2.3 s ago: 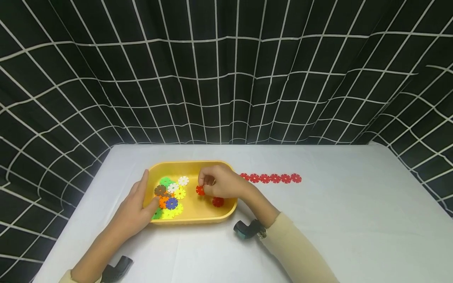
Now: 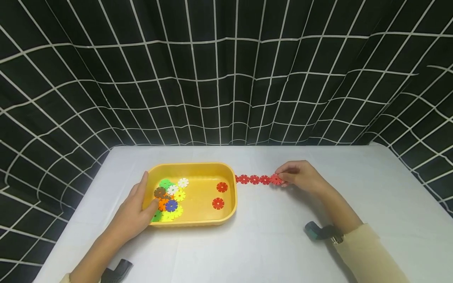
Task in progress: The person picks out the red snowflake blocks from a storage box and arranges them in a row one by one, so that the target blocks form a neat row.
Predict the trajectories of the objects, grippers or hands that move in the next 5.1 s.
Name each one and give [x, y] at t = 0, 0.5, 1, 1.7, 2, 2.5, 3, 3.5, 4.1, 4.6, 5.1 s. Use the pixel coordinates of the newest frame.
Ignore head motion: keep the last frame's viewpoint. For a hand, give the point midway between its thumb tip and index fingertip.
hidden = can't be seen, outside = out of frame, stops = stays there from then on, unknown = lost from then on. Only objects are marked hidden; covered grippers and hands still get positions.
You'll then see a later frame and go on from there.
red snowflake block: [277, 179] [296, 179] [306, 179] stops
red snowflake block: [222, 187] [222, 187] [222, 187] [222, 187] [222, 187] [222, 187] hidden hidden hidden [209, 207] [207, 204]
right hand: [282, 176] [301, 175] [312, 174] [312, 174] [299, 174] [236, 191] [216, 207] [218, 202] [217, 206] [211, 212] [205, 214]

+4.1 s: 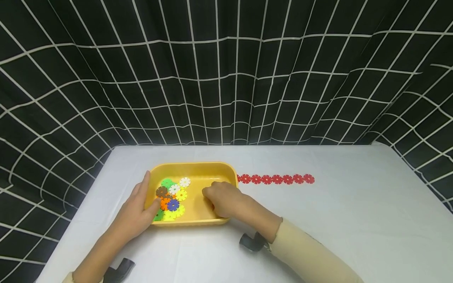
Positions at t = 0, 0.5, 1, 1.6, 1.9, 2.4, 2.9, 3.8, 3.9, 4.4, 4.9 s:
red snowflake block: hidden [211, 206] [208, 204] [203, 202] [203, 200] [216, 193] [232, 188] [276, 182] [279, 181] [296, 181] [312, 181]
right hand: [219, 205] [213, 211] [207, 213] [205, 202] [208, 199] [222, 192] [238, 187] [282, 179] [286, 179] [303, 178] [320, 178]

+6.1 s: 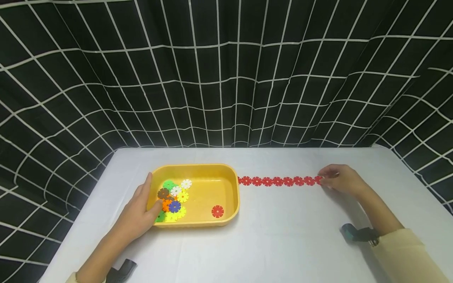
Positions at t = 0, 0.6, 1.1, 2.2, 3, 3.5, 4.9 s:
red snowflake block: [217, 211] [217, 211] [217, 211] [215, 210] [212, 207] [210, 205] [223, 194]
right hand: [324, 179] [319, 179] [252, 185] [220, 210] [215, 207] [212, 205] [227, 192]

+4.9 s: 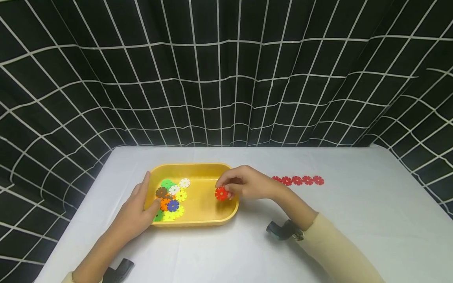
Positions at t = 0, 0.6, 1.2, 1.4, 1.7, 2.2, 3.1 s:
red snowflake block: [222, 193] [235, 192] [262, 187] [270, 186] [290, 183] [317, 183] [331, 180]
right hand: [226, 191] [240, 189] [266, 183] [274, 182] [294, 180] [320, 178] [338, 175]

